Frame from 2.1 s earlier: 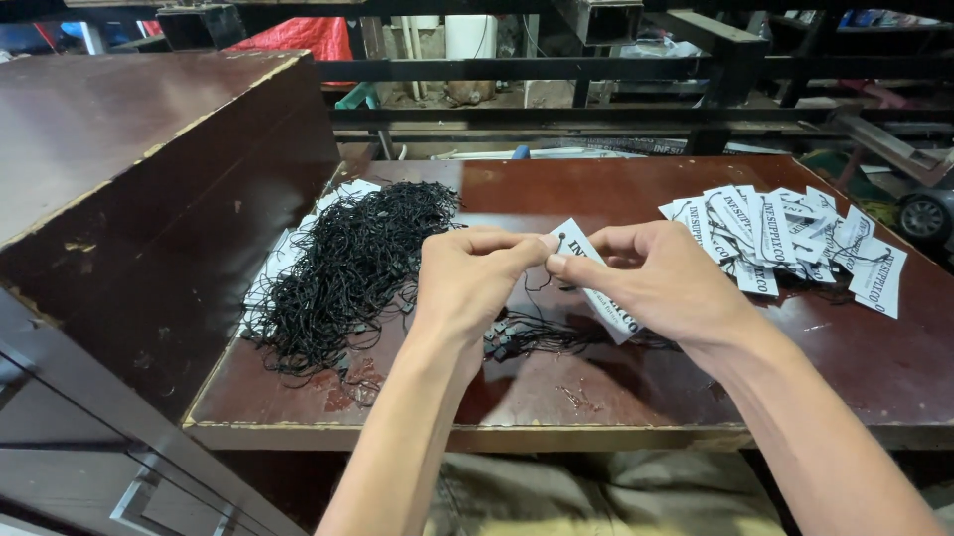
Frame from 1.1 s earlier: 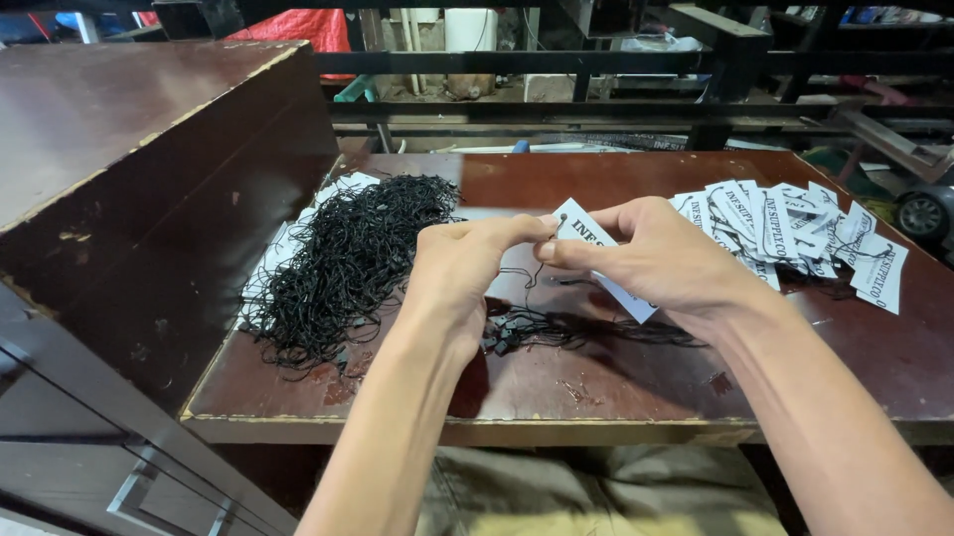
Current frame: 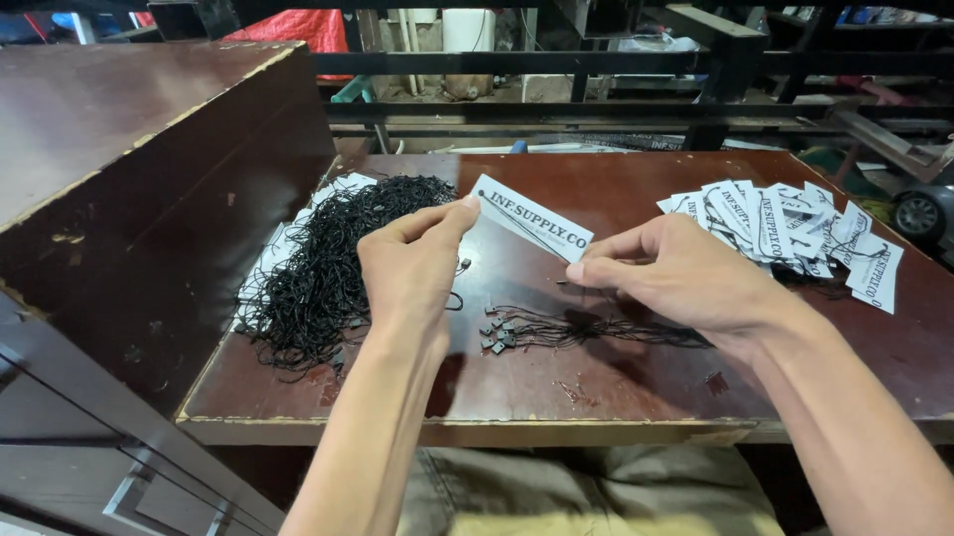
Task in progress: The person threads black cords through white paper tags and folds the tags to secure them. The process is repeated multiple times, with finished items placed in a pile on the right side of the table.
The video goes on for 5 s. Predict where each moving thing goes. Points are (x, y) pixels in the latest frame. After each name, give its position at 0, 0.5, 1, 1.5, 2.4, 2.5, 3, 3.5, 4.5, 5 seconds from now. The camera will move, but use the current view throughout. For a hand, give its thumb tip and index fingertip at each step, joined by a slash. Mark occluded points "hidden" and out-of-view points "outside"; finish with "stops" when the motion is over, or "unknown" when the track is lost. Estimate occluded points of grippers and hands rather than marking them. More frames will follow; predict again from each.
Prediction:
white printed paper tag: (532, 219) (520, 220) (528, 265) (544, 263) (527, 261) (525, 262) (522, 253) (528, 247) (536, 237) (559, 250)
thin black cord: (528, 231) (535, 225) (555, 257) (580, 259) (538, 275) (536, 276) (535, 267) (531, 273) (548, 240) (570, 249)
left hand: (478, 202)/(475, 203) (470, 208)/(465, 214) (546, 292)/(538, 233) (574, 275)/(556, 260) (542, 232)/(539, 242) (548, 230)/(536, 239) (559, 221)/(536, 235) (544, 203)/(531, 224) (516, 220)/(473, 214) (548, 251)/(526, 235)
right hand: (568, 275)/(558, 294) (577, 243)/(568, 242) (577, 258)/(565, 269) (575, 239)/(551, 256) (527, 272)/(521, 285) (526, 275)/(519, 287) (526, 268)/(519, 284) (541, 271)/(528, 297) (583, 254)/(553, 268) (600, 243)/(576, 263)

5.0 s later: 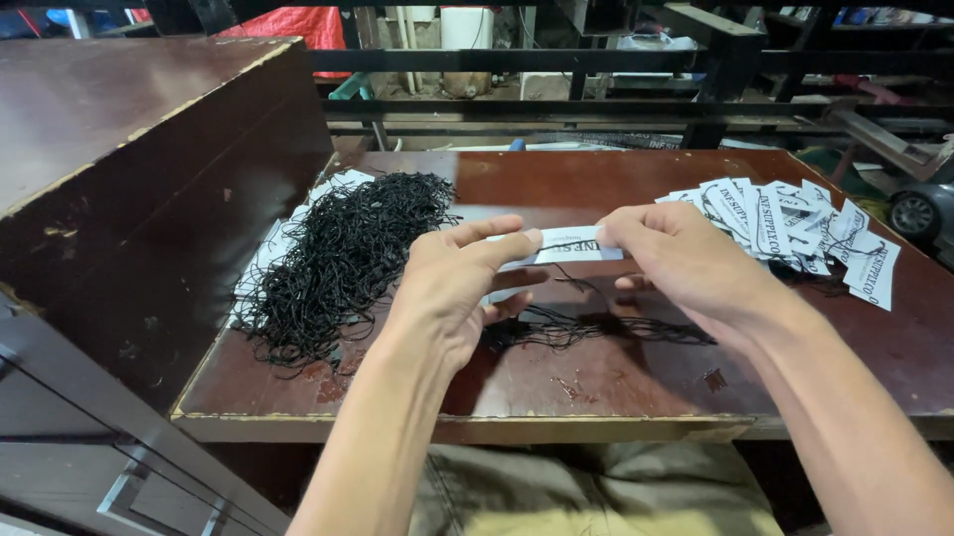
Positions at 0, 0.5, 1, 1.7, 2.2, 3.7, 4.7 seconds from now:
white printed paper tag: (559, 246) (545, 224) (561, 233) (632, 238) (755, 210) (779, 208) (779, 208)
thin black cord: (569, 244) (545, 223) (571, 223) (635, 228) (751, 202) hidden hidden
left hand: (548, 247)/(525, 231) (529, 223)/(516, 219) (553, 238)/(531, 233) (547, 236)/(543, 227) (490, 234)/(491, 208) (488, 255)/(490, 267) (563, 271)/(559, 264)
right hand: (600, 238)/(575, 259) (550, 231)/(529, 269) (565, 225)/(561, 242) (649, 212)/(646, 221) (748, 177)/(756, 186) (610, 271)/(608, 267) (568, 233)/(557, 240)

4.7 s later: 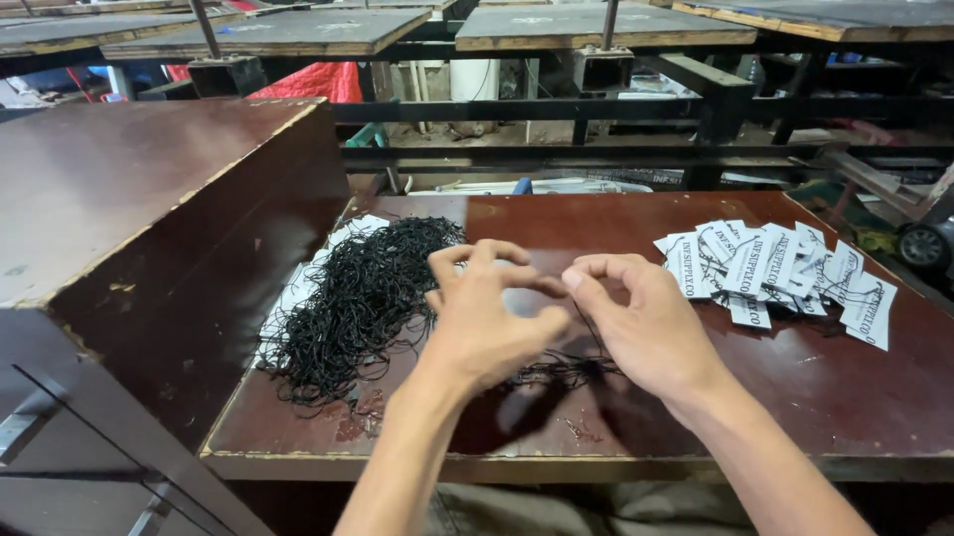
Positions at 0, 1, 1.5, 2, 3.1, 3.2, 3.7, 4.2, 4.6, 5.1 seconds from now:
white printed paper tag: hidden hidden hidden hidden hidden hidden (329, 245) (369, 226) (401, 252) (474, 316)
thin black cord: (587, 317) (551, 302) (610, 319) (599, 318) (604, 326) (604, 329) (606, 325) (604, 325) (606, 326) (600, 335)
left hand: (564, 314)/(560, 306) (498, 329)/(496, 337) (344, 293)/(303, 267) (349, 306)/(328, 290) (339, 293)/(311, 267) (345, 300)/(313, 271) (313, 273)/(317, 261) (374, 239)/(371, 221) (410, 259)/(401, 237) (493, 294)/(482, 269)
right hand: (568, 279)/(558, 285) (635, 256)/(620, 264) (605, 295)/(600, 293) (603, 310)/(595, 304) (603, 304)/(600, 291) (604, 304)/(601, 291) (602, 303)/(598, 290) (602, 303)/(594, 291) (601, 304)/(595, 293) (621, 300)/(615, 273)

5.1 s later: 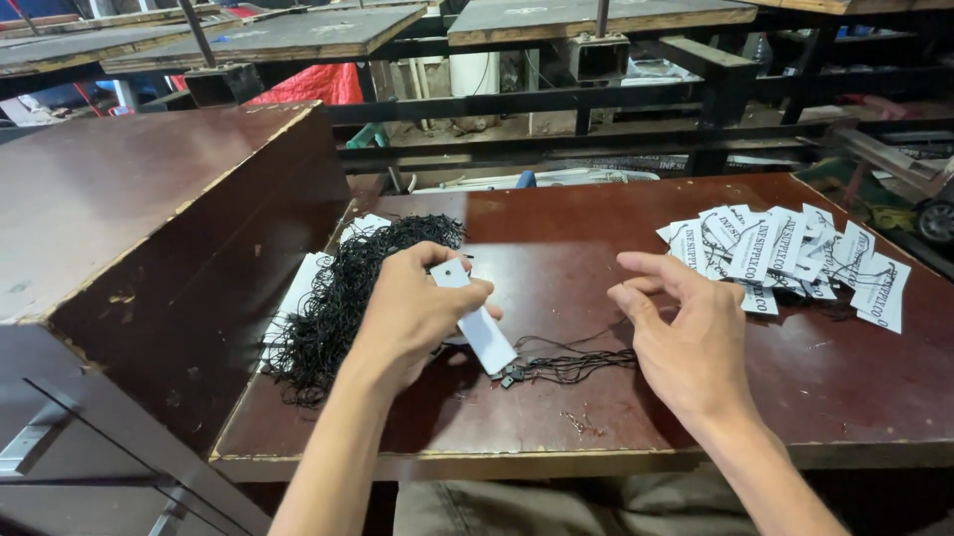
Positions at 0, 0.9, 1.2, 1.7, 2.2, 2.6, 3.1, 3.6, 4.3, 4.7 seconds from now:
white printed paper tag: (474, 316) (541, 324) (539, 317) (526, 320) (524, 314) (511, 343) (519, 349) (522, 363) (542, 344) (555, 332)
thin black cord: (599, 332) (593, 293) (600, 292) (585, 299) (585, 296) (592, 292) (592, 295) (587, 288) (601, 291) (586, 287)
left hand: (492, 294)/(481, 268) (595, 277)/(598, 302) (603, 285)/(598, 282) (579, 298)/(576, 291) (577, 289)/(579, 280) (528, 245)/(481, 241) (563, 246)/(559, 259) (573, 267)/(557, 264) (605, 273)/(592, 296) (585, 272)/(590, 289)
right hand: (622, 295)/(616, 268) (600, 303)/(599, 297) (600, 293)/(601, 290) (577, 303)/(582, 298) (575, 301)/(583, 283) (597, 290)/(598, 284) (595, 294)/(596, 289) stops

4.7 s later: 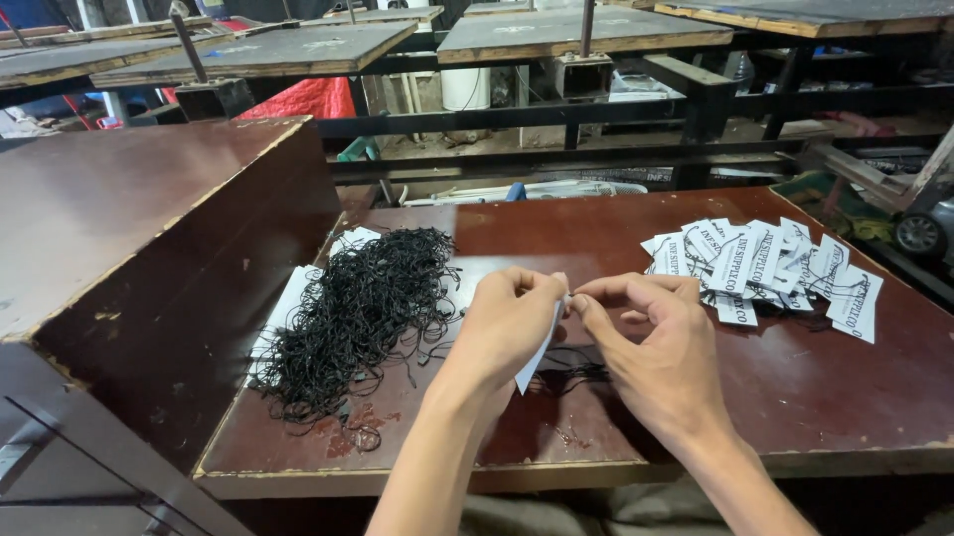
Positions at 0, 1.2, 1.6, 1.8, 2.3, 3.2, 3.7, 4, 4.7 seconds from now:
white printed paper tag: (540, 342) (554, 334) (605, 337) (613, 333) (565, 350) (574, 348) (593, 354) (595, 354) (588, 367)
thin black cord: (569, 298) (572, 295) (574, 296) (574, 296) (576, 297) (587, 314) (569, 295) (565, 293) (524, 285)
left hand: (568, 284)/(574, 300) (554, 284)/(565, 294) (577, 297)/(572, 295) (579, 299)/(574, 298) (567, 302)/(570, 296) (558, 288)/(556, 294) (559, 294)/(564, 299) (552, 289)/(556, 293) (485, 270)/(488, 271)
right hand: (574, 306)/(580, 293) (580, 299)/(574, 304) (574, 301)/(583, 285) (571, 314)/(578, 285) (568, 298)/(565, 298) (557, 264)/(545, 286) (576, 301)/(562, 295) (573, 309)/(561, 311) (562, 315)/(547, 325)

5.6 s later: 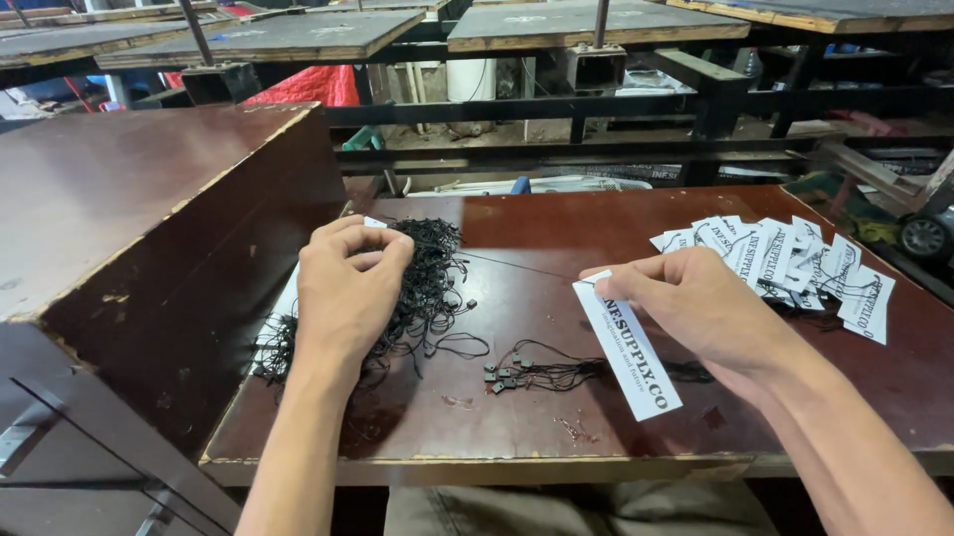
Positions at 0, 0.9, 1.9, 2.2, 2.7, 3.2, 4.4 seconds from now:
white printed paper tag: (628, 345) (600, 330) (577, 320) (565, 309) (572, 296) (601, 255) (555, 266)
thin black cord: (499, 262) (559, 286) (540, 309) (537, 306) (564, 271) (586, 268) (548, 316)
left hand: (403, 246)/(412, 254) (391, 275)/(386, 267) (549, 273)/(551, 275) (540, 279)/(546, 279) (534, 286)/(543, 289) (551, 291)/(552, 301) (547, 270)/(549, 281)
right hand: (599, 281)/(589, 323) (599, 277)/(587, 290) (576, 267)/(568, 282) (571, 284)/(561, 300) (581, 278)/(574, 289) (616, 247)/(623, 261) (566, 283)/(552, 261)

